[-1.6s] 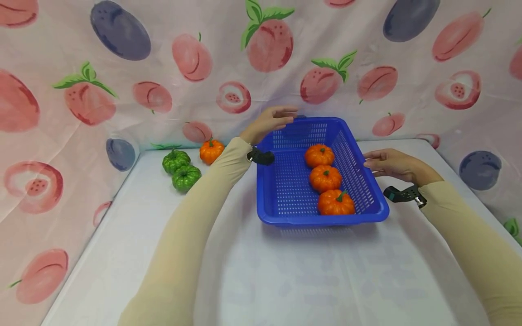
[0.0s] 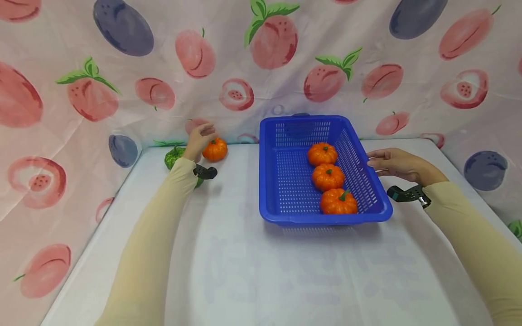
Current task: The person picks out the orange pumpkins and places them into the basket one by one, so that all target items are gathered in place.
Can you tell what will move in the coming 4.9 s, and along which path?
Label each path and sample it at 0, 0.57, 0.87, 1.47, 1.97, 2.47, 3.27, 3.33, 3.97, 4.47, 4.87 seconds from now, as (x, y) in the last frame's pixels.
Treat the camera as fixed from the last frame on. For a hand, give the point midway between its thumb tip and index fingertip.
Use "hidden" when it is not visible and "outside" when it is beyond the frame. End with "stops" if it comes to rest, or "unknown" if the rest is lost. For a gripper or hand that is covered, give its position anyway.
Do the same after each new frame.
small orange pumpkin: (214, 149) (214, 149) (215, 150) (218, 150) (219, 150) (225, 150) (226, 149) (226, 149) (227, 150) (229, 148) (230, 145)
left hand: (218, 128) (212, 134) (211, 136) (216, 138) (218, 141) (224, 143) (226, 148) (226, 149) (226, 150) (227, 149) (228, 145)

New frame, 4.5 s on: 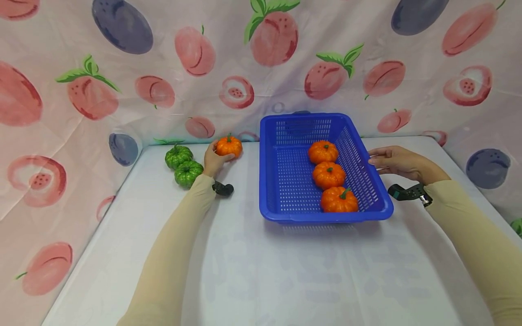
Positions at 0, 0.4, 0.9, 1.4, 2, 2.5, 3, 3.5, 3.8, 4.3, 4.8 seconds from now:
small orange pumpkin: (229, 147) (230, 143) (230, 136) (231, 133) (236, 136) (245, 140) (263, 147) (278, 150) (289, 156) (301, 166) (308, 176)
left hand: (227, 147) (229, 144) (229, 135) (229, 132) (233, 135) (244, 137) (260, 143) (277, 145) (288, 150) (302, 161) (309, 171)

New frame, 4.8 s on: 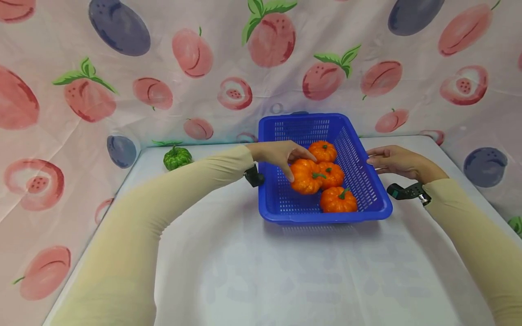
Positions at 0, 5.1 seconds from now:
small orange pumpkin: (307, 177) (301, 202)

